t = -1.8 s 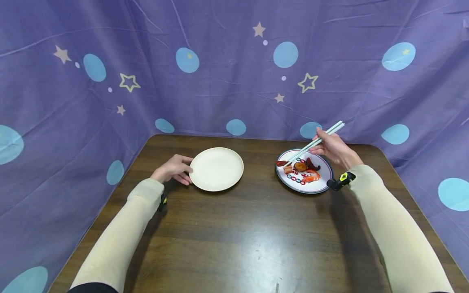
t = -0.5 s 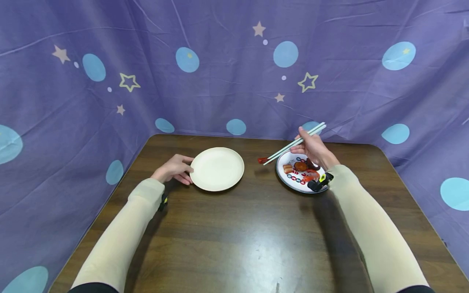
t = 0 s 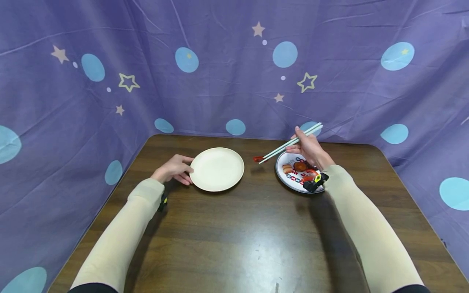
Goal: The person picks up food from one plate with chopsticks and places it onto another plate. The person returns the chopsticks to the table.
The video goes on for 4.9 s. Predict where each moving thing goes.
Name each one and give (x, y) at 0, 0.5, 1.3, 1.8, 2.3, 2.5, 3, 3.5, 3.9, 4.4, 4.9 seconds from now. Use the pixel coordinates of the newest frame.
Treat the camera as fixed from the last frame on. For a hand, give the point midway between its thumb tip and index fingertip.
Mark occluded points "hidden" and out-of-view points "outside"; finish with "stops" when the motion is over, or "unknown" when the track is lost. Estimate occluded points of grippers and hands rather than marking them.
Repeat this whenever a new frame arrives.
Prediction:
pair of pale blue chopsticks: (291, 142) (284, 142) (269, 145) (262, 144) (251, 147) (248, 148) (242, 150) (237, 151) stops
reddish strip of meat: (259, 159) (251, 158) (239, 162) (231, 162) (222, 165) (219, 166) (214, 168) (209, 170) stops
right hand: (289, 133) (282, 133) (267, 134) (258, 134) (248, 138) (245, 138) (239, 140) (233, 142) (230, 143) stops

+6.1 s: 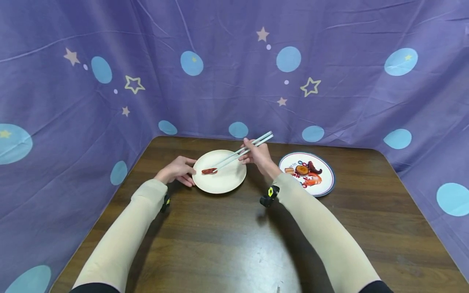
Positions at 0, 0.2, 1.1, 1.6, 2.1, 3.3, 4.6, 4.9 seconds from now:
pair of pale blue chopsticks: (243, 151) (245, 151) (255, 150) (259, 149) (266, 150) (289, 148) (323, 152) (330, 153)
right hand: (238, 143) (242, 142) (250, 142) (255, 141) (261, 142) (284, 140) (319, 143) (326, 145)

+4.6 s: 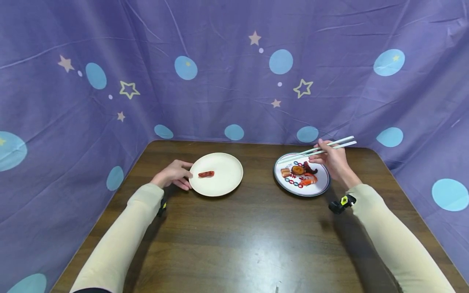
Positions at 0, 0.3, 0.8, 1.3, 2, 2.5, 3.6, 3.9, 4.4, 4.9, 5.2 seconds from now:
pair of pale blue chopsticks: (317, 151) (324, 153) (335, 158) (343, 157) (337, 158) (332, 159) (331, 155) (331, 155) (332, 155) (328, 154) (327, 152)
right hand: (313, 143) (320, 145) (330, 150) (336, 150) (329, 151) (325, 151) (325, 147) (325, 148) (327, 148) (325, 146) (322, 145)

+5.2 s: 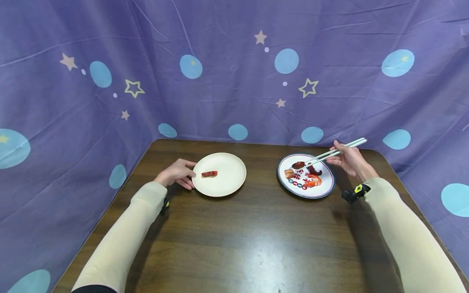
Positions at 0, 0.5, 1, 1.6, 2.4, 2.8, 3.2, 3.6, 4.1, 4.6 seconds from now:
pair of pale blue chopsticks: (333, 153) (331, 152) (330, 149) (324, 147) (314, 146) (305, 148) (298, 149) (294, 149) (284, 148) (277, 150)
round orange-brown food piece: (298, 165) (297, 165) (295, 163) (289, 163) (280, 162) (275, 163) (268, 164) (264, 164) (255, 164) (249, 167)
right hand: (327, 146) (325, 144) (322, 142) (316, 141) (306, 140) (300, 140) (294, 140) (288, 140) (279, 139) (272, 141)

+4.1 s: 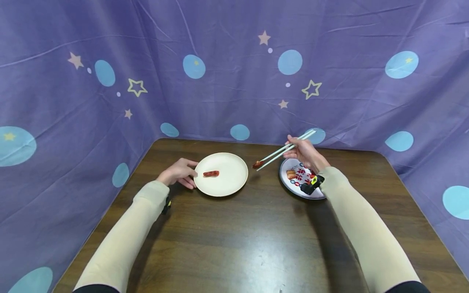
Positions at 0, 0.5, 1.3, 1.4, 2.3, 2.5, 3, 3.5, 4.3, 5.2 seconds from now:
pair of pale blue chopsticks: (287, 149) (279, 150) (269, 152) (268, 153) (258, 157) (257, 158) (250, 160) (245, 160) stops
round orange-brown food piece: (257, 164) (251, 167) (241, 170) (239, 171) (231, 175) (229, 176) (221, 177) (217, 178) (213, 179) (213, 181)
right hand: (282, 140) (275, 142) (264, 145) (262, 145) (253, 149) (252, 149) (245, 151) (239, 152) stops

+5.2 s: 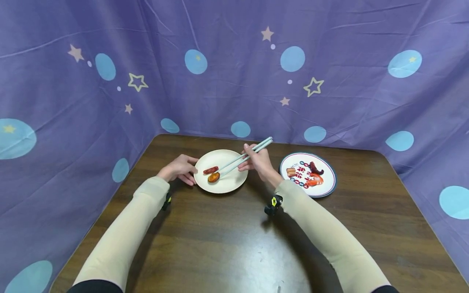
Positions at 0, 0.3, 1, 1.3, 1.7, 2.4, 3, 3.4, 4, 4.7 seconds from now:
pair of pale blue chopsticks: (244, 158) (246, 157) (251, 156) (254, 157) (256, 156) (262, 155) (269, 156) (276, 155) (284, 159) (304, 162)
right hand: (238, 149) (241, 148) (247, 147) (249, 148) (251, 146) (257, 146) (264, 147) (271, 147) (281, 149) (301, 152)

